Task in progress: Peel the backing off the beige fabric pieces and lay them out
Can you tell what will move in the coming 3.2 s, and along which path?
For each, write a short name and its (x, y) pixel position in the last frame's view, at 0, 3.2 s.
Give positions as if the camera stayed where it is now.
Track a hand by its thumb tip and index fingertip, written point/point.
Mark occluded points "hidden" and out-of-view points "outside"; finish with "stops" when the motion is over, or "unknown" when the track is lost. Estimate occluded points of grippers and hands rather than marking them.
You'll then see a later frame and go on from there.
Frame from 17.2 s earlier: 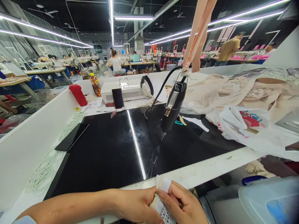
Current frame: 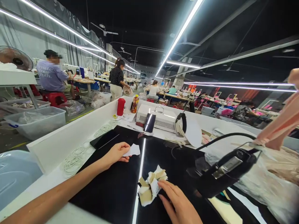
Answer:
bunch of beige fabric pieces with white backing: (152, 184) (149, 178)
left hand: (134, 149)/(131, 151) (134, 167)/(138, 173)
right hand: (162, 196)/(156, 183) (163, 189)/(156, 180)

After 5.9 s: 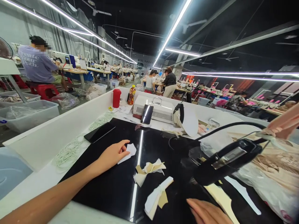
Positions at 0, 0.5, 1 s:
white backing paper piece: (129, 152) (127, 151) (134, 149)
beige fabric piece with white backing: (157, 197) (154, 195) (150, 193)
left hand: (129, 152)/(130, 144) (125, 149)/(130, 148) (129, 155)/(135, 155)

